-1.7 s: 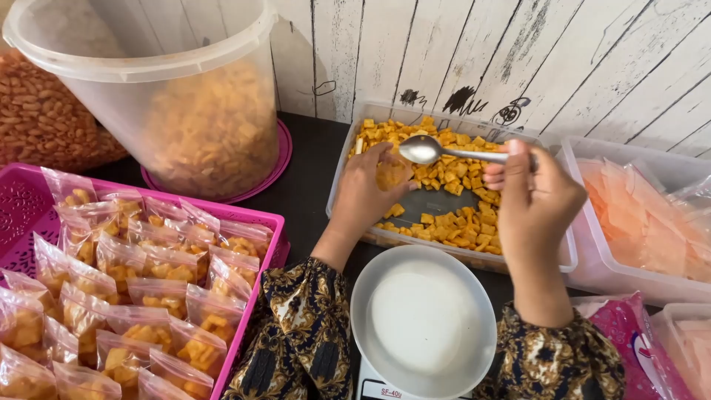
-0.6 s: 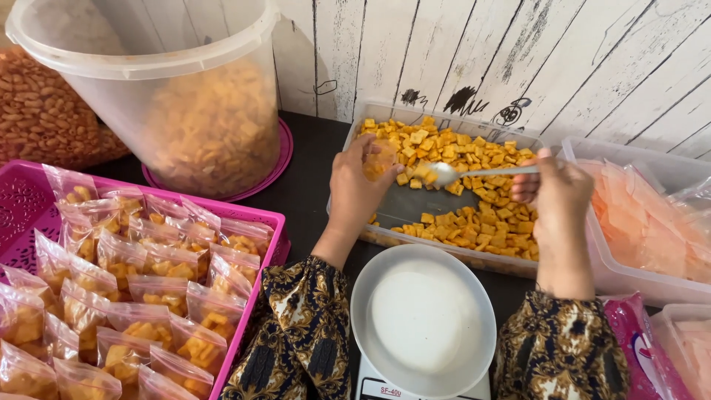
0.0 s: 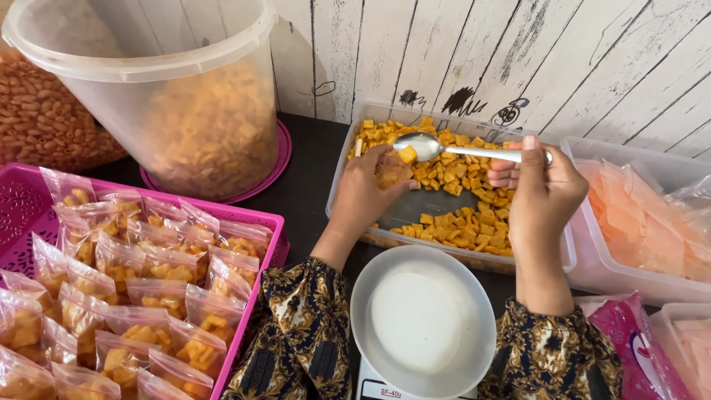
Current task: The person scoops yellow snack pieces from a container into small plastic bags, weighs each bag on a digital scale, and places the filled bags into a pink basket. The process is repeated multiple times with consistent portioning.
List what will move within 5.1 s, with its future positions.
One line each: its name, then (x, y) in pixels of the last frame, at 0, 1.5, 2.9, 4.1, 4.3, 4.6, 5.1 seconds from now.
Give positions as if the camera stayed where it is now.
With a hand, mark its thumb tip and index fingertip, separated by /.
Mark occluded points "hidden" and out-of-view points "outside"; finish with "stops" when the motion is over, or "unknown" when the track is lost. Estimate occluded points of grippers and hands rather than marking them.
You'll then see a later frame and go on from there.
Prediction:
metal spoon: (469, 152) (410, 196) (474, 144) (429, 220) stops
small clear zip bag: (391, 170) (358, 156) (381, 162) (409, 198) (414, 192) (421, 197) (466, 264)
left hand: (415, 186)/(390, 148) (383, 160)/(341, 134) (405, 170)/(367, 138) (424, 180)/(412, 165) (405, 172)/(406, 166) (408, 175)/(408, 168) (454, 226)/(455, 214)
right hand: (529, 141)/(510, 147) (446, 179)/(437, 188) (527, 142)/(513, 144) (422, 190)/(421, 187) (425, 190)/(427, 176) (433, 187)/(435, 177) (482, 240)/(487, 227)

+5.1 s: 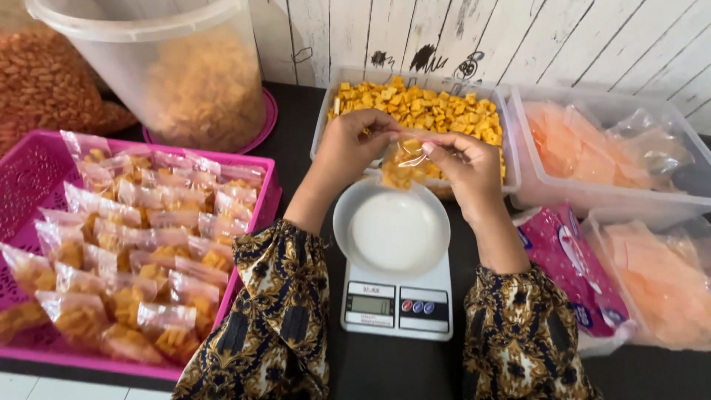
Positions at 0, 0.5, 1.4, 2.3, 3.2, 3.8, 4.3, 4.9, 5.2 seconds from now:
metal spoon: (394, 155) (394, 155) (394, 155) (394, 155) (394, 155) (394, 155) (393, 153) (396, 116) (381, 124)
small clear zip bag: (408, 161) (406, 191) (399, 202) (399, 202) (389, 119) (353, 104) (346, 104) (333, 100) (332, 99)
left hand: (400, 138)/(400, 128) (397, 174)/(400, 166) (326, 188)/(325, 183) (329, 185)/(329, 180) (407, 143)/(385, 104) (378, 114)/(355, 99) (368, 102)/(362, 108) (347, 91)/(316, 82) (344, 88)/(313, 80)
right hand: (422, 146)/(426, 137) (421, 174)/(423, 168) (464, 207)/(467, 202) (465, 202)/(463, 196) (411, 119)/(415, 114) (421, 150)/(415, 143) (426, 153)/(420, 152) (422, 101)/(418, 102) (403, 113)/(399, 114)

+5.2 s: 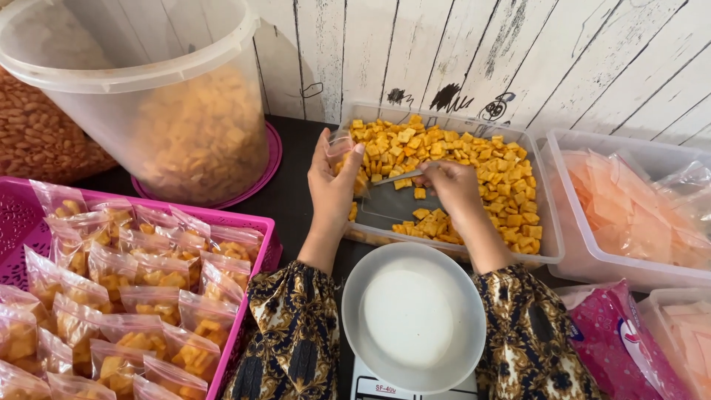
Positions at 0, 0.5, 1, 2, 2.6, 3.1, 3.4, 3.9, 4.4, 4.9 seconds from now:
metal spoon: (398, 178) (408, 182) (444, 160) (423, 206) (417, 206) stops
small clear zip bag: (343, 158) (341, 154) (360, 165) (382, 195) (397, 188) (394, 192) (408, 193) (424, 258) (415, 284) (415, 284)
left hand: (358, 145)/(321, 130) (361, 150)/(322, 131) (382, 171)/(352, 141) (400, 185)/(382, 169) (401, 173)/(396, 165) (402, 185)/(395, 163) (402, 177)/(402, 168) (405, 238)/(406, 232) (328, 285)/(321, 275) (330, 289)/(326, 283)
right hand: (425, 167)/(419, 167) (446, 170)/(434, 170) (489, 160)/(480, 156) (449, 185)/(461, 184) (404, 179)/(405, 166) (406, 175)/(405, 168) (428, 178)/(428, 172) (444, 239)/(445, 231) (526, 297)/(531, 286) (523, 308)/(526, 295)

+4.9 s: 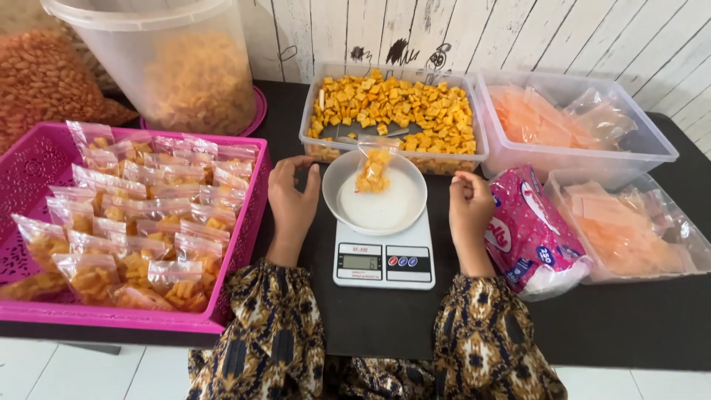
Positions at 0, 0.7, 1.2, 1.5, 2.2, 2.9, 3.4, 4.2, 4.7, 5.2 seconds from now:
small clear zip bag: (374, 167) (374, 167) (376, 144) (373, 145) (227, 152) outside (17, 262) hidden hidden hidden
left hand: (313, 168)/(310, 164) (349, 147)/(345, 135) (376, 132)/(378, 116) (372, 129)/(373, 114) (201, 122)/(199, 107) outside outside (70, 184)/(62, 167) (374, 130)/(377, 113) (579, 199)/(583, 190)
right hand: (456, 183)/(458, 175) (440, 152)/(438, 145) (384, 138)/(384, 126) (392, 132)/(390, 126) (254, 134)/(258, 130) outside/(7, 247) (9, 251)/(22, 248) (136, 189)/(134, 177) (433, 142)/(430, 133) (639, 205)/(643, 200)

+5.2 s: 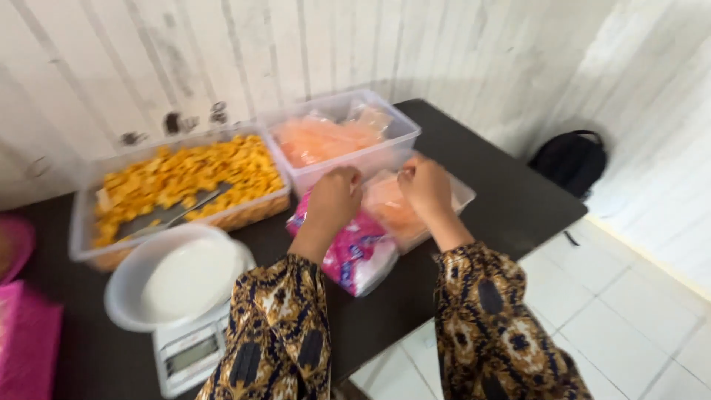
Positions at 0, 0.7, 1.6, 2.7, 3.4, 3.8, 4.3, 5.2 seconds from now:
small clear zip bag: hidden hidden (361, 180) (132, 195) (140, 194) (144, 191) (139, 181) (134, 190)
left hand: (359, 189)/(359, 181) (390, 199)/(378, 182) (338, 174)/(336, 155) (139, 178)/(139, 186) (132, 189)/(128, 199) (140, 174)/(140, 192) (144, 187)/(127, 156) (152, 197)/(130, 173)
right hand: (403, 175)/(405, 169) (406, 192)/(411, 192) (387, 175)/(389, 164) (129, 196)/(128, 184) (151, 189)/(145, 187) (149, 191)/(147, 182) (162, 177)/(158, 176) (152, 176)/(149, 172)

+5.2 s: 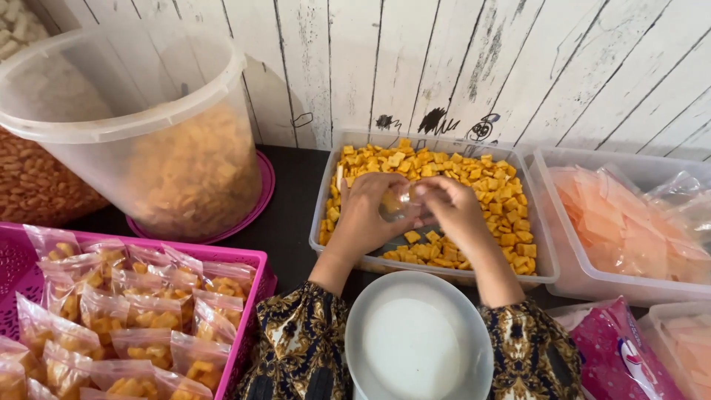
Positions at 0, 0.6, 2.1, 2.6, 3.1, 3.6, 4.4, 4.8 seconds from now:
metal spoon: (401, 231) (404, 232) (407, 234) (412, 203) (402, 220) (478, 173) (451, 169) (456, 182)
small clear zip bag: (399, 202) (379, 190) (364, 185) (359, 182) (354, 181) (371, 191) (387, 198) (365, 185)
left hand: (415, 221)/(405, 183) (401, 204)/(378, 162) (392, 192)/(355, 160) (388, 189)/(349, 158) (382, 186)/(340, 153) (393, 204)/(362, 171) (405, 217)/(381, 179) (393, 193)/(360, 164)
right hand: (423, 195)/(418, 187) (431, 231)/(434, 238) (422, 245)/(431, 246) (430, 189)/(433, 190) (419, 198)/(411, 212) (534, 154)/(510, 166) (489, 155)/(477, 164) (490, 157)/(477, 171)

